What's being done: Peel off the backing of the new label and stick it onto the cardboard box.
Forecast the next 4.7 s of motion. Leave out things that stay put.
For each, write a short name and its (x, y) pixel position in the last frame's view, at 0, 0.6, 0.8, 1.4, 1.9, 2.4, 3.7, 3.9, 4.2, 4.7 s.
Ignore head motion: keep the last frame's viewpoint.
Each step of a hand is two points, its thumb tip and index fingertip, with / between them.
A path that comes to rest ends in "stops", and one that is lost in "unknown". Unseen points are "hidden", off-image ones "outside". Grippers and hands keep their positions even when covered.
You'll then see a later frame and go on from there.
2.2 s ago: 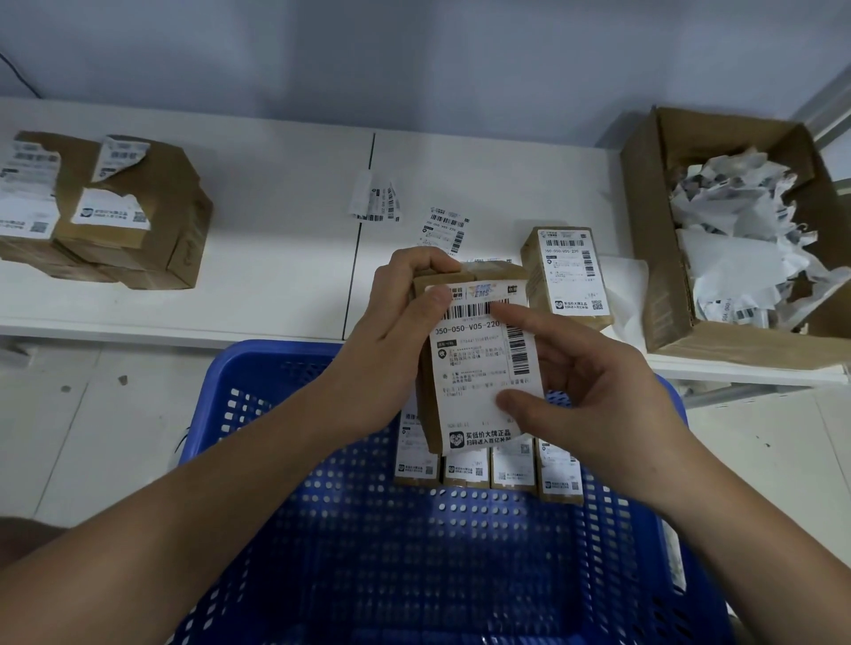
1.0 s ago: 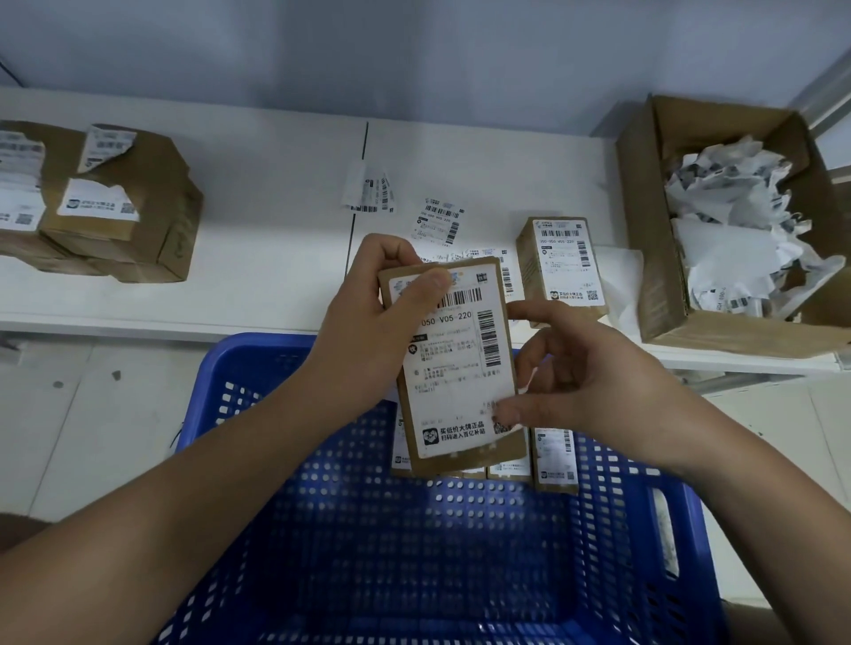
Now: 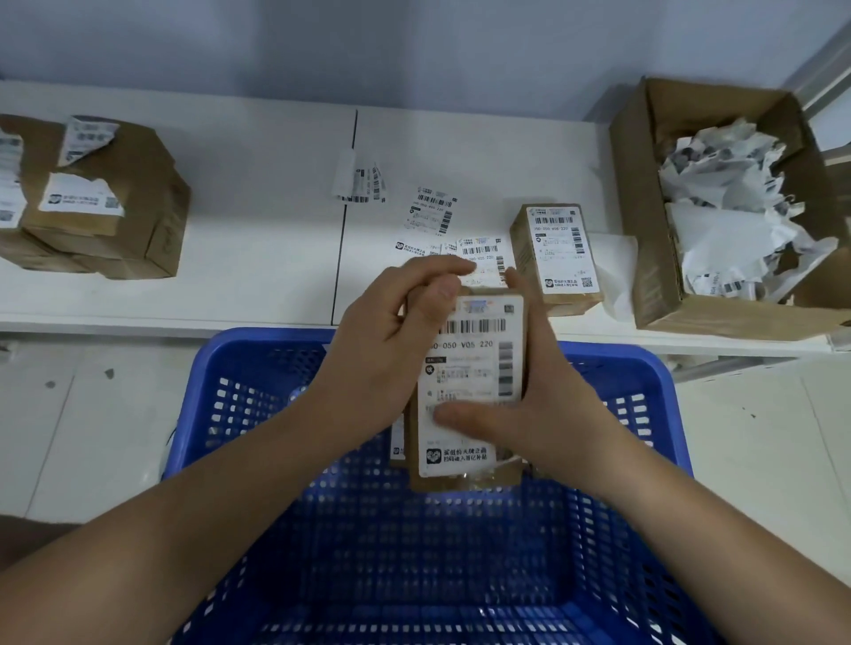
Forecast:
small cardboard box with full label: (467, 388) (484, 294) (492, 288) (496, 292) (474, 323) (514, 382) (495, 346) (504, 367) (496, 344) (479, 322)
white shipping label: (469, 384) (487, 285) (495, 280) (498, 285) (478, 313) (521, 376) (497, 338) (509, 363) (500, 339) (483, 314)
left hand: (446, 273)/(467, 264) (465, 293)/(478, 287) (488, 329)/(482, 271) (472, 364)/(485, 284) (482, 388)/(430, 202) (502, 463)/(494, 247) (499, 388)/(467, 214) (502, 436)/(495, 243) (496, 408)/(475, 217) (478, 423)/(437, 217)
right hand: (437, 423)/(482, 280) (484, 380)/(505, 250) (502, 376)/(521, 242) (531, 378)/(516, 261) (497, 405)/(501, 270) (534, 307)/(557, 311) (503, 364)/(545, 238) (550, 300)/(564, 276) (544, 294)/(542, 249) (519, 401)/(517, 252)

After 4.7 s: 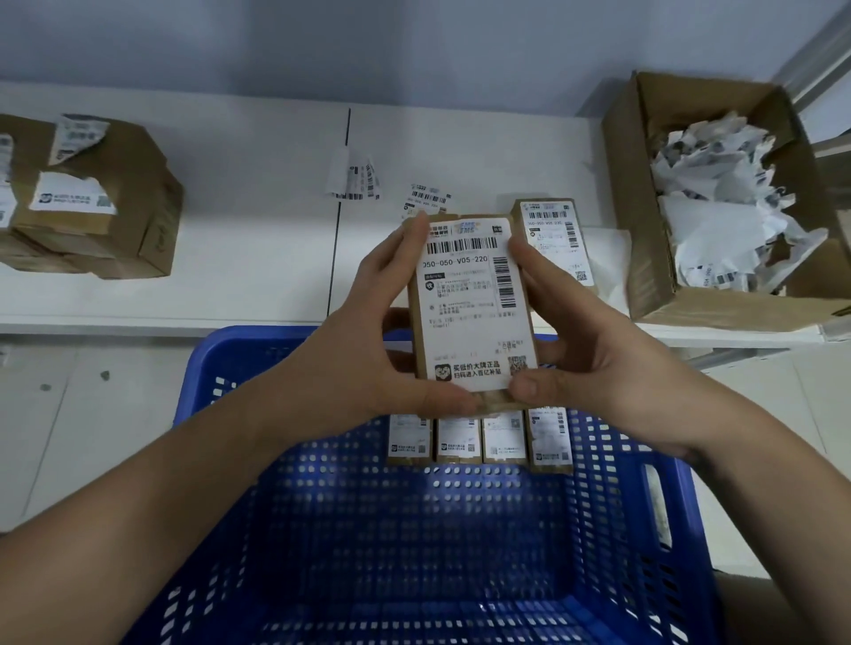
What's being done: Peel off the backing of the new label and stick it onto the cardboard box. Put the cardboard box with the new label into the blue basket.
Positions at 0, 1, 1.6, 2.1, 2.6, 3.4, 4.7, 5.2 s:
small cardboard box with full label: (472, 313) (394, 336) (380, 284) (331, 320) (303, 439) (306, 421) (318, 423) (318, 423)
white shipping label: (476, 305) (398, 326) (382, 277) (335, 313) (304, 436) (305, 419) (317, 421) (317, 421)
small cardboard box with full label: (553, 243) (553, 243) (540, 237) (508, 324) (426, 449) (361, 412) (365, 424) (365, 424)
small cardboard box with two label scraps: (93, 184) (93, 184) (93, 184) (93, 184) (93, 184) (93, 184) (93, 184) (80, 169)
stack of two small cardboard boxes: (19, 193) (19, 193) (19, 193) (19, 193) (19, 193) (19, 193) (19, 193) (29, 172)
left hand: (472, 412)/(429, 209) (448, 370)/(375, 232) (418, 327)/(338, 208) (371, 362)/(301, 236) (337, 469)/(277, 394) (333, 431)/(289, 397) (164, 391)/(160, 338) outside
right hand: (514, 391)/(510, 244) (502, 313)/(535, 244) (512, 252)/(559, 210) (481, 356)/(550, 270) (403, 478)/(457, 408) (339, 423)/(372, 401) (291, 391)/(290, 337) outside/(59, 114)

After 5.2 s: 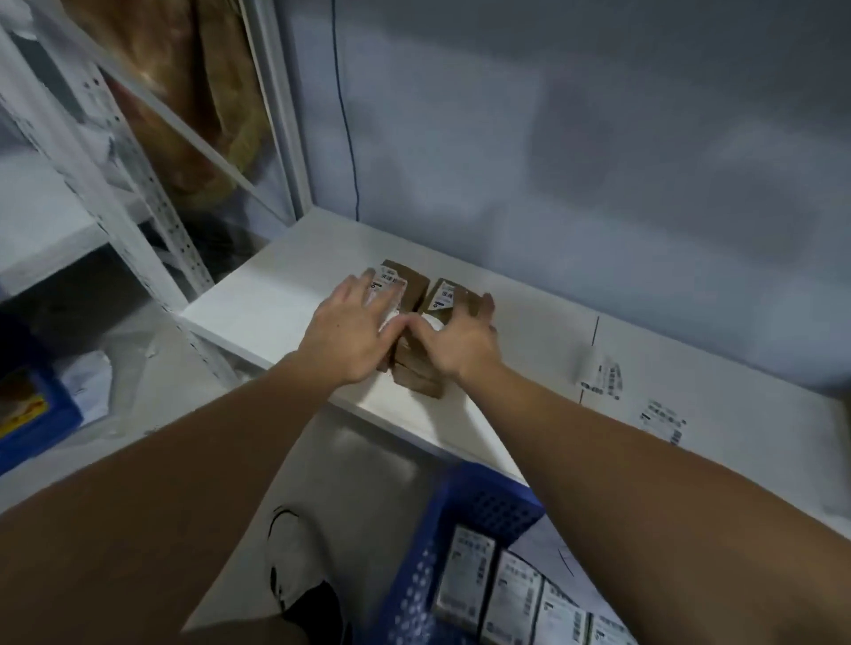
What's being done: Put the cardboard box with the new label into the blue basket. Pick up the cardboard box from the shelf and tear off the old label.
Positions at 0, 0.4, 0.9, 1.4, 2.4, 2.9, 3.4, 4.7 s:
small cardboard box with two label scraps: (445, 319) (447, 322) (529, 373) (539, 379) (556, 383) (611, 449) (628, 448) (628, 448)
small taped cardboard box: (420, 378) (420, 379) (476, 369) (476, 369) (504, 362) (536, 383) outside outside
stack of two small cardboard boxes: (392, 299) (387, 308) (389, 306) (422, 301) (380, 313) stops
torn white shipping label: hidden hidden (489, 363) (489, 363) (508, 355) (534, 379) (796, 639) outside
left hand: (407, 310)/(396, 276) (390, 323)/(381, 293) (406, 334)/(387, 294) (442, 341)/(425, 295) (510, 395)/(504, 355) (545, 414)/(522, 366) outside/(756, 584) outside
right hand: (410, 311)/(459, 288) (412, 316)/(456, 297) (509, 389)/(542, 343) (518, 393)/(552, 347) (541, 400)/(567, 345) (581, 462)/(618, 430) outside outside

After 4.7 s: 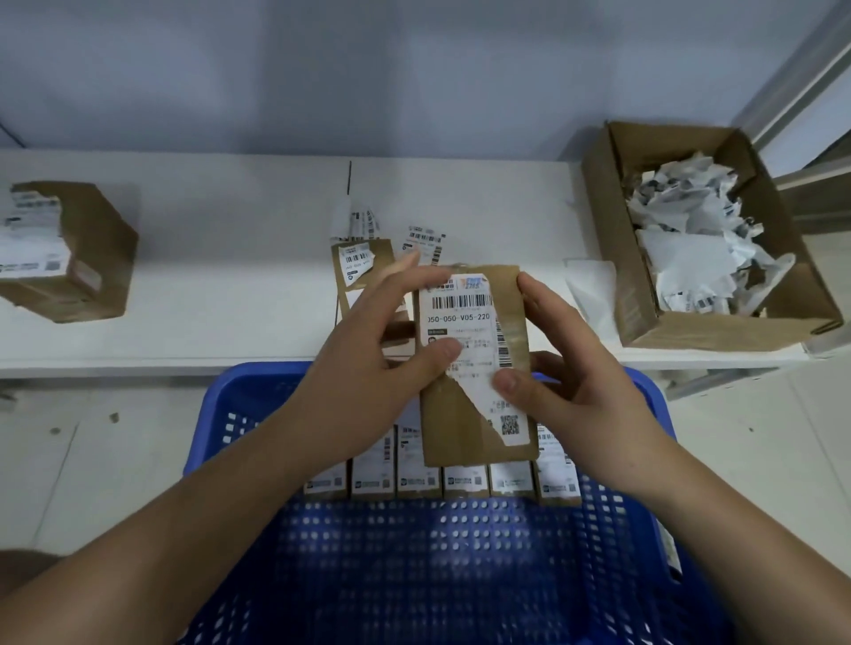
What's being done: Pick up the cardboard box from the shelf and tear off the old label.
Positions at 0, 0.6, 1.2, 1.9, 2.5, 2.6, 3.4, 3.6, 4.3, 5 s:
small taped cardboard box: (473, 364) (489, 383) (511, 409) (502, 398) (484, 379) (485, 373) (479, 362) (468, 359) (462, 341) (537, 414)
torn white shipping label: (471, 348) (492, 363) (520, 391) (512, 386) (520, 368) (528, 356) (512, 357) (506, 358) (565, 402) (712, 287)
left hand: (456, 338)/(460, 272) (488, 397)/(478, 297) (514, 432)/(516, 323) (502, 410)/(487, 304) (489, 405)/(473, 294) (486, 400)/(463, 285) (473, 367)/(457, 270) (460, 354)/(449, 267) (452, 333)/(444, 249) (521, 408)/(522, 328)
right hand: (502, 374)/(518, 274) (502, 372)/(513, 286) (546, 339)/(539, 338) (517, 358)/(535, 329) (545, 334)/(544, 340) (561, 322)/(554, 328) (529, 371)/(507, 340) (520, 368)/(503, 349) (596, 392)/(581, 392) (720, 282)/(710, 279)

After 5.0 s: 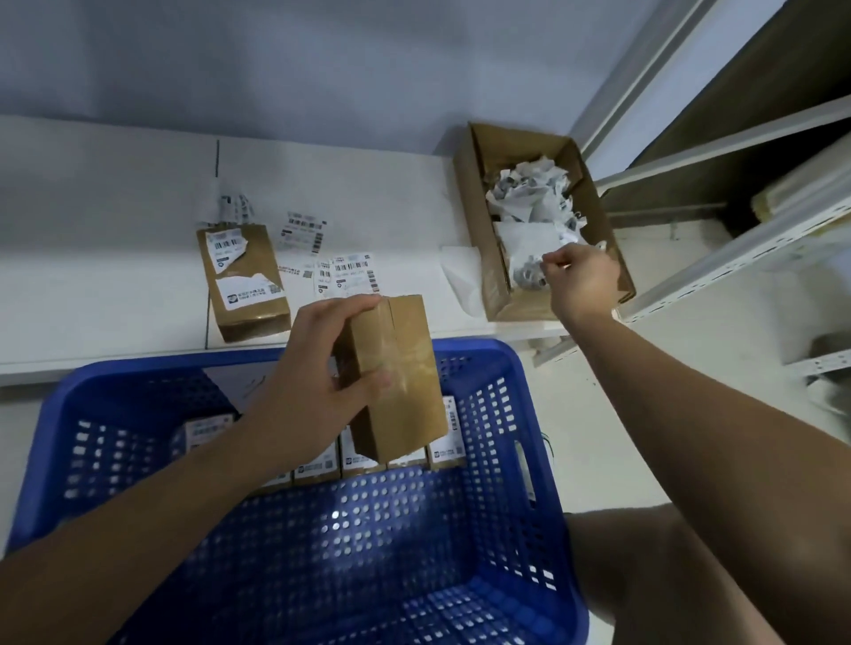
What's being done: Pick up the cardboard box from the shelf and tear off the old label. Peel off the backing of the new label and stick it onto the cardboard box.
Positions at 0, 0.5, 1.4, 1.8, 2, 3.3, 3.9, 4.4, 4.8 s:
small taped cardboard box: (392, 376) (347, 342) (324, 391) (422, 274) (415, 270) (408, 269) stops
torn white shipping label: (545, 267) (515, 266) (523, 271) stops
white shipping label with backing: (354, 277) (354, 277) (354, 277) (354, 277) (354, 277) (354, 280) (342, 309) (366, 281) (376, 279)
left hand: (387, 376)/(381, 303) (360, 368)/(347, 295) (350, 370)/(334, 290) (339, 385)/(334, 330) (347, 374)/(344, 327) (323, 309)/(320, 292) (334, 351)/(339, 302) (346, 349)/(364, 283) (350, 347)/(363, 328)
right hand: (551, 263)/(545, 261) (528, 265)/(522, 262) (351, 404)/(403, 299) (406, 300)/(447, 254) (401, 295)/(440, 258) (390, 321)/(390, 318) (360, 377)/(362, 332) (370, 343)/(373, 316) (376, 331)/(385, 302)

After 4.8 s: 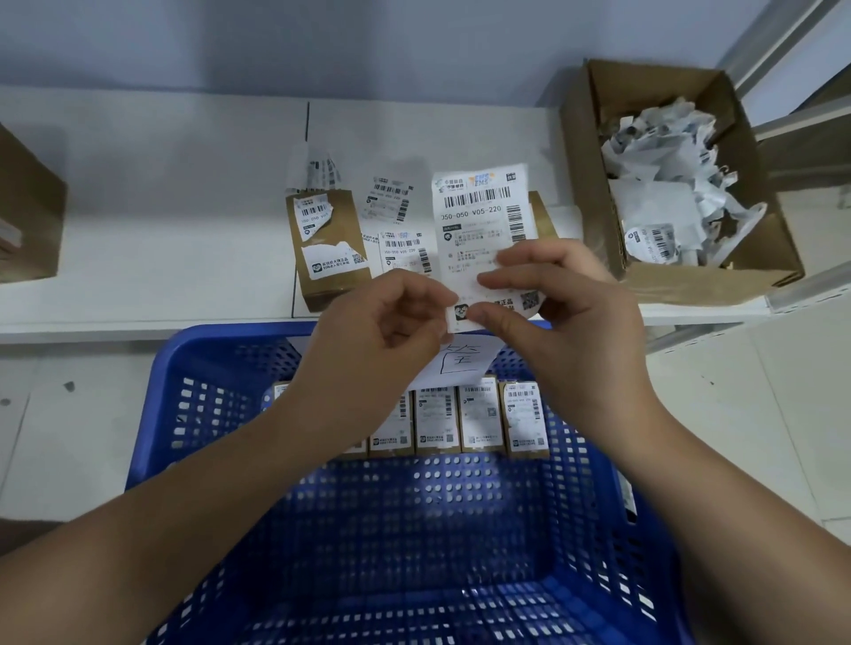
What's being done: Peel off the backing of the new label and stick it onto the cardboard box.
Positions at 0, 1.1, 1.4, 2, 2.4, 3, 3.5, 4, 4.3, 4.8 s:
white shipping label with backing: (487, 246) (458, 253) (461, 242) (452, 246) (454, 243) (448, 238) (456, 235) (455, 240) (451, 243) (460, 232)
left hand: (439, 329)/(456, 307) (437, 319)/(448, 311) (438, 323)/(444, 316) (448, 323)/(444, 319) (445, 328)/(447, 319) (453, 333)/(445, 311) (444, 336)/(435, 316) (447, 342)/(440, 322) (452, 338)/(440, 322) (465, 314)/(472, 326)
right hand: (470, 311)/(483, 277) (460, 328)/(465, 311) (460, 330)/(464, 314) (458, 329)/(458, 320) (462, 332)/(456, 322) (466, 331)/(455, 321) (461, 330)/(453, 321) (461, 335)/(461, 335) (470, 331)/(468, 334) (473, 323)/(474, 321)

